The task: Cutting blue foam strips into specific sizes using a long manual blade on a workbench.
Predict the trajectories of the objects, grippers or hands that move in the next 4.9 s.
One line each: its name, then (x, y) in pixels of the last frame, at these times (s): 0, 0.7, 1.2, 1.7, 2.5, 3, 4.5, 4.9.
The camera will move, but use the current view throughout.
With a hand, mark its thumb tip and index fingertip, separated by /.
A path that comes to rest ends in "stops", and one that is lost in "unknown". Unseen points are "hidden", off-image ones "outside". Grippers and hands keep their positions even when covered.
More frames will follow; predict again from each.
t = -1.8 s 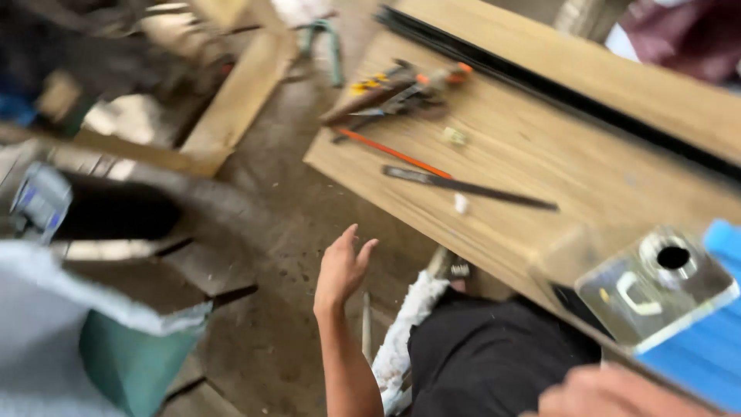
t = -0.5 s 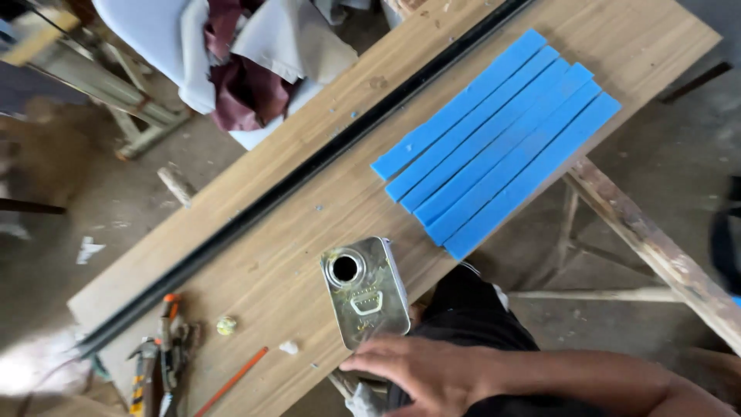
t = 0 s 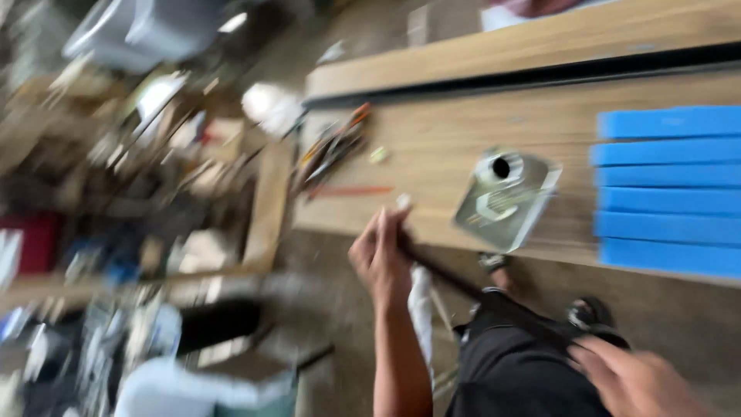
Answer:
long flat metal blade: (498, 303) (604, 359) outside (636, 221) (619, 185) (610, 217) (686, 348) (580, 330)
rectangular metal glue can: (505, 199) (505, 199) (498, 195) (484, 165) (485, 152) (485, 153) (458, 153) (458, 153)
left hand: (389, 210)/(409, 219) (391, 258)/(402, 243) (506, 234)/(468, 168) (447, 188)/(474, 123) (456, 181)/(448, 114) (454, 182)/(445, 113) (589, 263)/(600, 239) (572, 239)/(582, 227)
right hand: (580, 350)/(578, 349) outside/(676, 406) outside (712, 279)/(733, 239) (659, 213)/(686, 188) (661, 252)/(683, 240) (686, 411)/(698, 400) (593, 382)/(598, 369)

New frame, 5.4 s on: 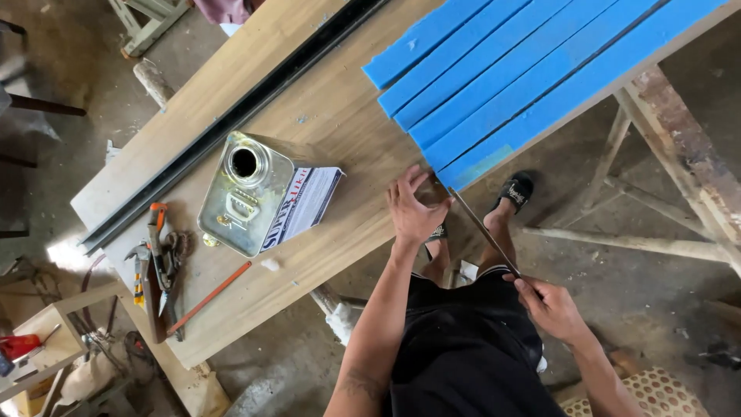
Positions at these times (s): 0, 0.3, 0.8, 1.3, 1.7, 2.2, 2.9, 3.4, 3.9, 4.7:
long flat metal blade: (491, 240) (512, 241) (501, 224) (560, 195) (516, 217) (532, 227) (527, 213) (523, 220) (512, 213) (519, 213)
blue foam strip: (581, 93) (581, 93) (581, 93) (588, 82) (591, 81) (594, 80) (594, 79) (598, 78) stops
left hand: (454, 196)/(418, 169) (448, 196)/(421, 168) (461, 195)/(417, 165) (457, 190)/(417, 163) (463, 192)/(415, 162) (457, 193)/(416, 160) (459, 196)/(413, 159) (468, 190)/(410, 158) (463, 193)/(410, 159) (468, 186)/(413, 154)
right hand: (519, 282)/(507, 280) (532, 272)/(524, 275) (534, 257)/(548, 290) (581, 233)/(560, 239) (546, 252)/(546, 230) (570, 266)/(568, 239) (567, 249)/(561, 225) (571, 251)/(562, 262) (558, 245)/(562, 266) (566, 248)/(562, 246)

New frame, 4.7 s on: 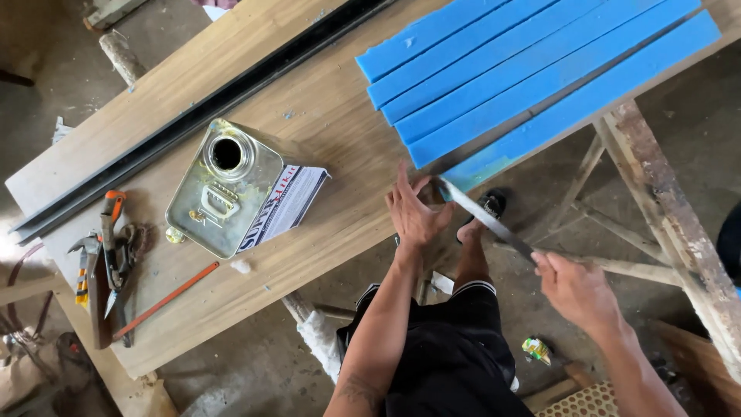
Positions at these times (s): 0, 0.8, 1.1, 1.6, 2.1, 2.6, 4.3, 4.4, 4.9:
long flat metal blade: (500, 229) (517, 254) (537, 240) (571, 215) (371, 141) (202, 119) (610, 181) (595, 201) (601, 184)
blue foam strip: (581, 107) (587, 108) (583, 106) (579, 113) (500, 149) (487, 150) (526, 133) (529, 133) (547, 127)
left hand: (456, 199)/(403, 162) (450, 204)/(412, 163) (448, 206)/(414, 162) (441, 207)/(410, 165) (407, 222)/(373, 179) (402, 221)/(368, 176) (421, 214)/(390, 183) (422, 213)/(394, 182) (424, 209)/(402, 189)
right hand: (543, 266)/(539, 264) (535, 276)/(536, 279) (547, 281)/(551, 295) (591, 260)/(590, 275) (437, 140)/(484, 158) (192, 145)/(221, 145) (607, 239)/(589, 259) (606, 246)/(601, 258) (610, 236)/(614, 220)

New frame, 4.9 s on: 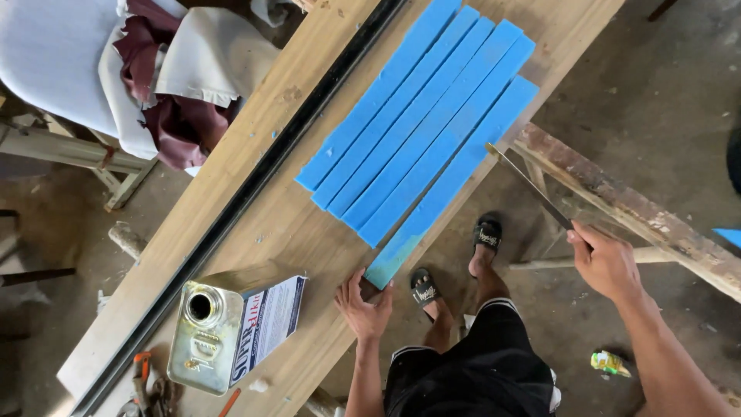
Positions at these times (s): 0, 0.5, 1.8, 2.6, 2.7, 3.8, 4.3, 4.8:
long flat metal blade: (544, 198) (463, 291) (547, 184) (442, 285) (453, 254) (543, 179) (508, 210) (451, 229)
blue foam strip: (453, 182) (456, 178) (458, 183) (451, 186) (453, 184) (452, 191) (450, 202) (437, 204)
left hand: (390, 282)/(364, 271) (392, 284)/(360, 271) (389, 287)/(348, 269) (394, 288)/(348, 269) (390, 291)/(347, 271) (388, 298)/(350, 275) (376, 306)/(354, 291) (373, 309)/(347, 294)
right hand: (575, 242)/(573, 225) (496, 328)/(493, 314) (562, 221)/(560, 238) (492, 304)/(475, 283) (498, 292)/(485, 273) (579, 225)/(566, 205) (552, 247)/(546, 237) (533, 246)/(541, 245)

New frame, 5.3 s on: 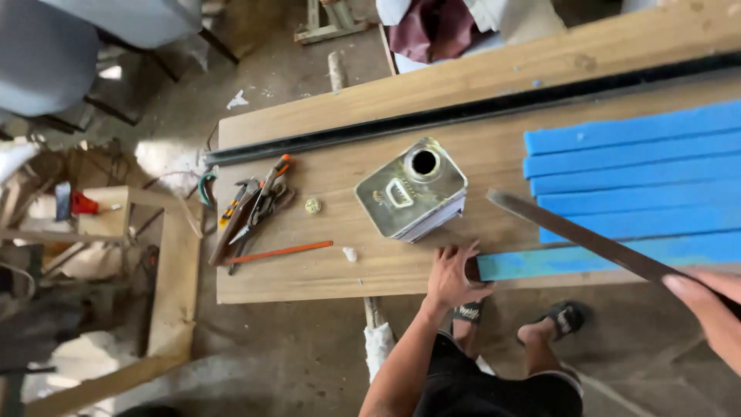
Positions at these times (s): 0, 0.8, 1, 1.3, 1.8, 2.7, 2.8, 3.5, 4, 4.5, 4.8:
long flat metal blade: (602, 246) (492, 155) (538, 175) (528, 185) (483, 264) outside outside (699, 320) outside outside outside
blue foam strip: (619, 257) (604, 260) (600, 259) (600, 259) (630, 256) (660, 259) (658, 259) (644, 263) stops
left hand: (492, 284)/(478, 242) (484, 285)/(470, 235) (482, 283)/(469, 235) (484, 283)/(469, 236) (500, 285)/(483, 251) (543, 279)/(558, 228) (542, 278)/(557, 229) (554, 280)/(573, 227) (557, 285)/(566, 230) (553, 284)/(559, 229) (579, 292)/(578, 228)
right hand: (669, 275)/(653, 281) (506, 150)/(541, 162) (585, 185)/(595, 190) (571, 200)/(585, 217) (543, 294)/(529, 300) outside outside (715, 373)/(700, 406) outside outside/(740, 378) outside

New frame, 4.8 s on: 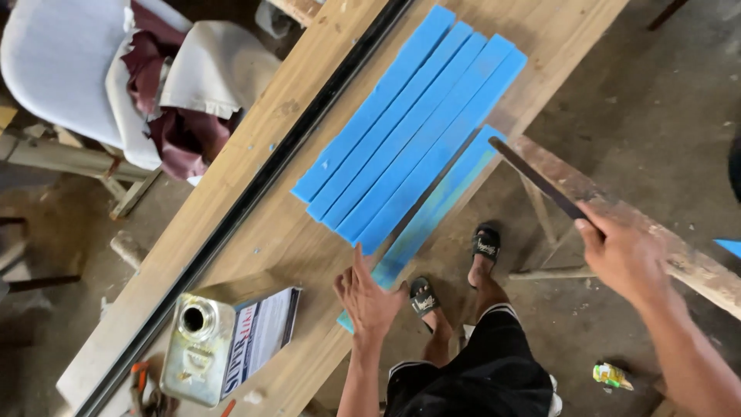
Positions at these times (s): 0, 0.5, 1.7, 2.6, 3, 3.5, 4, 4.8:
long flat metal blade: (549, 189) (539, 176) (539, 191) (508, 207) (592, 149) (584, 136) (427, 161) (161, 303)
blue foam strip: (424, 227) (407, 240) (416, 234) (419, 233) (415, 236) (416, 239) (426, 211) (426, 211)
left hand: (408, 280)/(357, 245) (472, 192)/(452, 144) (462, 203)/(423, 161) (431, 235)/(408, 199) (427, 239)/(403, 202) (421, 240)/(399, 205) (408, 261)/(367, 224) outside
right hand: (584, 225)/(580, 204) (571, 209)/(569, 188) (572, 239)/(572, 216) (544, 236)/(532, 213) (619, 193)/(613, 181) (613, 148)/(630, 169) (459, 168)/(470, 181) (150, 345)/(180, 325)

